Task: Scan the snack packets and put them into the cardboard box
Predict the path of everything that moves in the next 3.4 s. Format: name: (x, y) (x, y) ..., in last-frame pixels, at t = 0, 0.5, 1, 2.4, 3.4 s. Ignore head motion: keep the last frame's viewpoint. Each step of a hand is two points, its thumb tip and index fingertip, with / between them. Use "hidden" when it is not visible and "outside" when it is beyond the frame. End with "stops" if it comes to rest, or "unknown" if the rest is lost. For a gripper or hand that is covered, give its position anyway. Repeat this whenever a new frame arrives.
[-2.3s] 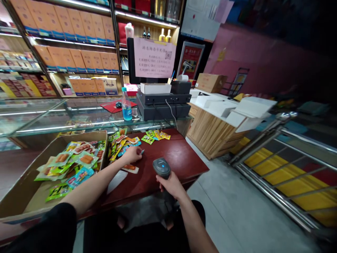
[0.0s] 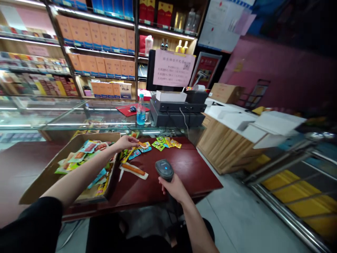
handheld barcode scanner: (165, 171) (179, 174) (176, 173) (151, 171) (166, 175)
green snack packet: (158, 145) (158, 145) (159, 143) (119, 141) (99, 146)
left hand: (140, 145)/(138, 143) (155, 146)/(153, 144) (157, 146)/(155, 142) (118, 142)/(117, 141) unknown
right hand: (159, 178)/(161, 180) (173, 178)/(174, 182) (171, 178)/(172, 181) (145, 179)/(148, 180) (161, 183)/(163, 185)

